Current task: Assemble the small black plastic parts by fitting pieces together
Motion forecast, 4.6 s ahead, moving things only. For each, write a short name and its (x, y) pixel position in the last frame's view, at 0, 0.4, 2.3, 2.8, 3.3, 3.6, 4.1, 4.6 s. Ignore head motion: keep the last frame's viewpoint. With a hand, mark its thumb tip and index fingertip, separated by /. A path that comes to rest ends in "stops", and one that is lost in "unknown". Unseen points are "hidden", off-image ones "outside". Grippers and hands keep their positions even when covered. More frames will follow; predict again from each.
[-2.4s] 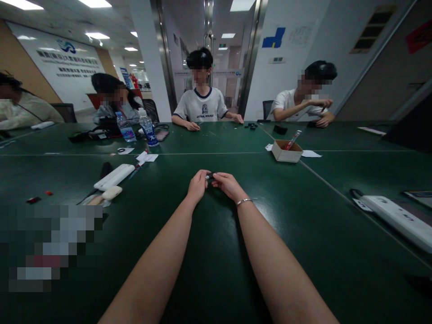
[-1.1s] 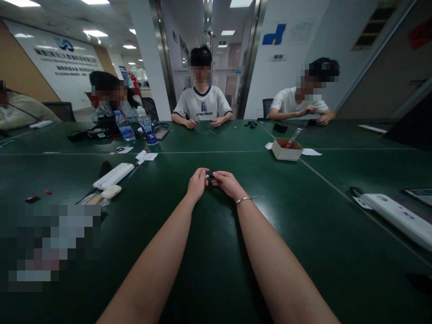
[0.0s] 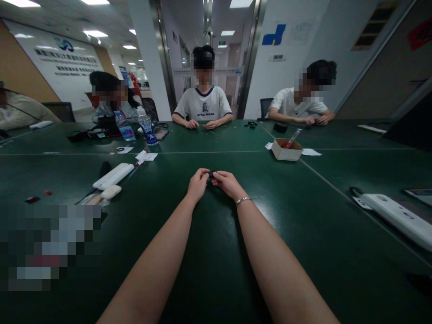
small black plastic body with metal tip: (211, 176) (212, 176) (284, 209) (214, 178) (214, 179) (216, 179) (214, 178) (211, 177)
right hand: (211, 174)/(212, 176) (211, 172)/(217, 170) (278, 210)/(274, 207) (210, 182)/(207, 177) (209, 185)/(207, 176) (209, 184)/(209, 177) (209, 182)/(209, 177) (212, 179)/(211, 173)

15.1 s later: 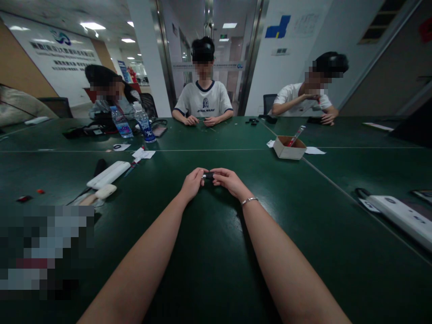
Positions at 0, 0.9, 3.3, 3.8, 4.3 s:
left hand: (203, 172)/(208, 172) (203, 173)/(208, 173) (212, 172)/(213, 170) stops

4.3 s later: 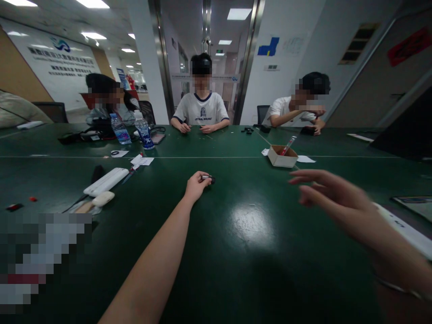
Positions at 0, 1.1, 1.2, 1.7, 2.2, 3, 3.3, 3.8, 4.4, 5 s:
left hand: (210, 180)/(209, 176) (206, 176)/(206, 172) (206, 175)/(206, 172) (206, 174)/(206, 172) (205, 175)/(206, 174) (205, 172)/(204, 180) (203, 171)/(203, 181) (201, 170)/(202, 181) stops
right hand: (279, 188)/(272, 181) (212, 175)/(214, 171) (212, 175)/(215, 171) (212, 176)/(214, 171) (211, 177)/(213, 171) stops

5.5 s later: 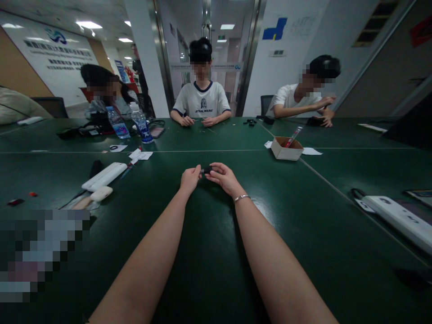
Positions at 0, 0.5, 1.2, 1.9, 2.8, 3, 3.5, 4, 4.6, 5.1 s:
left hand: (199, 165)/(200, 177) (206, 168)/(204, 170) (202, 167)/(204, 167) (201, 167)/(203, 165) (203, 168)/(205, 167) (203, 168)/(206, 167) (203, 169)/(205, 167) (205, 172)/(205, 166) stops

